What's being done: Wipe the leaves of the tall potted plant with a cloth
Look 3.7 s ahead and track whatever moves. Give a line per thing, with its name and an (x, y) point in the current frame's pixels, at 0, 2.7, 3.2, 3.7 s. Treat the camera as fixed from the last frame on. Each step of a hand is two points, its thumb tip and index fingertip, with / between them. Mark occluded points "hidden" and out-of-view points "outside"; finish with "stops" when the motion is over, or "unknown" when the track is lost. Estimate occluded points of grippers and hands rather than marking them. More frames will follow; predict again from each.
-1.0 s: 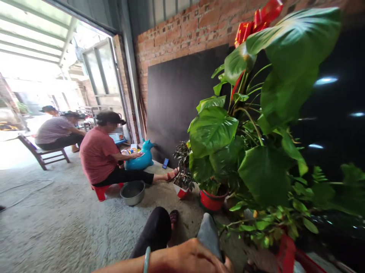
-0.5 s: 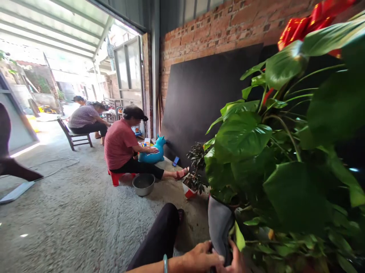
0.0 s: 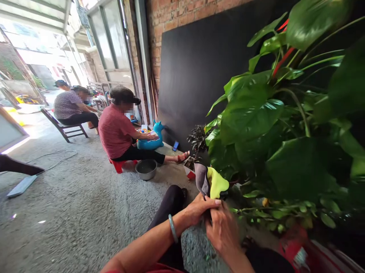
gray and yellow cloth: (210, 182) (272, 139) (279, 150) (276, 170)
left hand: (219, 201)/(218, 196) (260, 151)/(257, 139) (266, 158)/(266, 144) (262, 169)/(264, 155)
right hand: (210, 211)/(204, 200) (244, 175)/(243, 176) stops

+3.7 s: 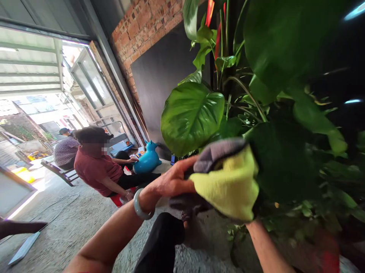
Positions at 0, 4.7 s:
gray and yellow cloth: (226, 180) (297, 255)
left hand: (206, 186)/(214, 162) (273, 227)/(280, 213)
right hand: (228, 184)/(229, 186) (276, 198)/(278, 202)

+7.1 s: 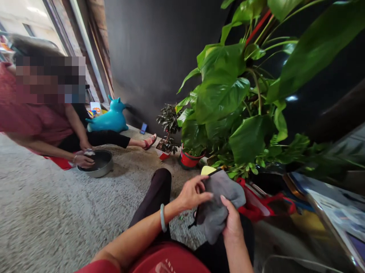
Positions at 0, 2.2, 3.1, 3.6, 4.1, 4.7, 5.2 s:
gray and yellow cloth: (219, 200) (198, 175) (224, 131) (230, 129) (240, 131) (201, 156) (208, 186)
left hand: (213, 198)/(208, 175) (188, 142)/(186, 148) (191, 146)/(189, 151) (191, 146)/(189, 152) (190, 146)/(189, 151) (192, 147)/(190, 152) (195, 154)/(196, 154)
right hand: (220, 196)/(220, 191) (207, 168)/(202, 158) (216, 143)/(219, 134) (225, 139)/(233, 132) (235, 138)/(243, 131) (208, 159)/(208, 153) unknown

